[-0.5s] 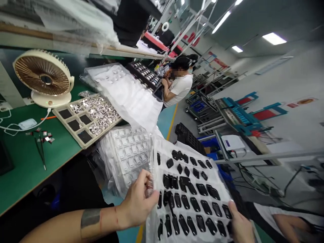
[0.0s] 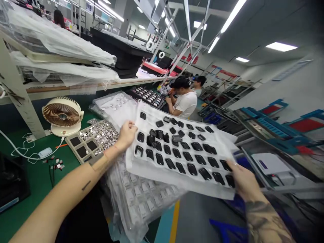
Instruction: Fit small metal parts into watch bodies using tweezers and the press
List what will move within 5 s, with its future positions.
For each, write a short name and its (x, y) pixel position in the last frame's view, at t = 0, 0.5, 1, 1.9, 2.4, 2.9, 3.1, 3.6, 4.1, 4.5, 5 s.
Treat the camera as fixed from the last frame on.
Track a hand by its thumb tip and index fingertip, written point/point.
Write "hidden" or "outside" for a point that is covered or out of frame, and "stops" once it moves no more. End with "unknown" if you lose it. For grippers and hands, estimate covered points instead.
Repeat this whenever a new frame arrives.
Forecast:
white plastic tray of black watch covers: (180, 150) (142, 116) (137, 110) (130, 111) stops
black tweezers: (52, 174) (52, 174) (52, 174) (52, 174) (52, 174) (52, 174) (51, 174) (48, 173) (56, 168) (33, 184) (34, 189)
white watch back cover: hidden hidden hidden (155, 181) (114, 185) (34, 192) (25, 199) stops
left hand: (137, 127)/(135, 125) (116, 96)/(114, 98) unknown

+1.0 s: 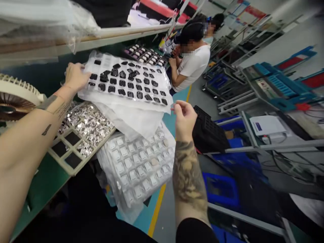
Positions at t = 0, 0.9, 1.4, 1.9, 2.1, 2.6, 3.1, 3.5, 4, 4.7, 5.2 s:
white plastic tray of black watch covers: (129, 82) (118, 86) stops
black tweezers: (24, 184) (24, 184) (24, 184) (24, 184) (24, 183) (23, 182) (20, 187) outside outside outside (7, 208)
white watch back cover: hidden (153, 162) (105, 178) outside outside outside stops
right hand: (172, 107)/(172, 105) (150, 163)/(150, 157) unknown

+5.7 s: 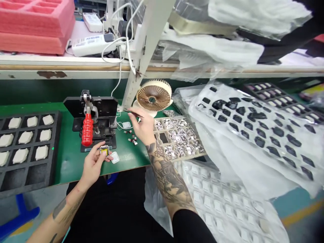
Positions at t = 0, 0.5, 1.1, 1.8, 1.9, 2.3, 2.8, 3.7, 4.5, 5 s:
black tweezers: (134, 113) (124, 146) stops
white watch back cover: (115, 158) (115, 158) (111, 155) (104, 157) (107, 158) (117, 164) (106, 157) (105, 155) (108, 156) (104, 161)
watch body with yellow insert: (104, 151) (98, 151) (94, 156) (97, 158) (100, 159) (120, 164) (112, 158) (105, 157) (106, 158) (97, 163)
small metal part: hidden hidden hidden hidden hidden hidden hidden hidden (147, 146) (108, 159)
left hand: (105, 152)/(104, 143) (102, 150)/(100, 143) (101, 161)/(97, 151) (102, 160)/(102, 150) (104, 161)/(107, 151) (115, 168)/(116, 161) (112, 159)/(108, 153) (105, 157)/(106, 153) (108, 160)/(109, 155) (106, 164)/(107, 160)
right hand: (133, 116)/(131, 116) (116, 163)/(120, 150) (116, 158)/(110, 154) (109, 160)/(106, 152) (109, 160)/(107, 155) (131, 164)/(129, 157) (160, 144)/(157, 146) (155, 141)/(155, 142) (148, 147)/(145, 146) (110, 159)/(108, 158)

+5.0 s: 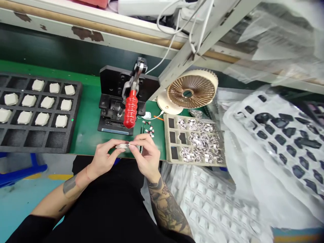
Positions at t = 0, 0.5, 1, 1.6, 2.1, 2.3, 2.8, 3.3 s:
white watch back cover: (123, 145) (120, 144) (127, 148) (122, 143) (113, 144) (110, 138) (106, 133) (103, 130)
watch body with yellow insert: (123, 147) (120, 146) (126, 150) (122, 146) (113, 145) (110, 139) (106, 134) (103, 132)
red toggle press handle: (131, 110) (131, 110) (131, 110) (131, 110) (131, 110) (131, 110) (185, 20) (133, 112)
left hand: (124, 148)/(126, 145) (122, 145)/(123, 144) (128, 150)/(127, 143) (122, 147)/(118, 142) (110, 147)/(118, 139) (109, 142)/(114, 134) (106, 138)/(106, 130) (103, 135)/(102, 127)
right hand: (130, 145)/(129, 144) (121, 150)/(120, 143) (126, 156)/(130, 145) (126, 147)/(129, 136) (109, 145)/(113, 131) (120, 134)/(127, 119) (136, 105)/(161, 48) (119, 124)/(113, 117)

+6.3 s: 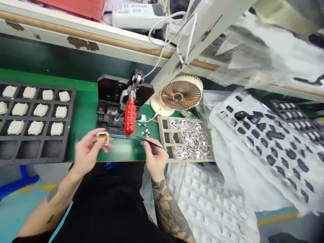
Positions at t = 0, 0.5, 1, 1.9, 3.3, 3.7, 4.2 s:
black tweezers: (151, 143) (141, 145) (139, 148) (142, 143) (133, 141) stops
watch body with yellow insert: (103, 138) (121, 141) (122, 142) (120, 141) (123, 142) (122, 142) (121, 143)
left hand: (106, 140)/(106, 131) (123, 143)/(124, 134) (124, 145)/(125, 136) (114, 137)/(121, 132) (124, 144)/(120, 137) (124, 144)/(118, 139) (123, 145)/(119, 140)
right hand: (145, 142)/(144, 140) (132, 146)/(131, 142) (132, 147)/(132, 145) (134, 143)/(134, 141) (187, 157)/(182, 155) (197, 156)/(191, 154) (195, 156)/(190, 154)

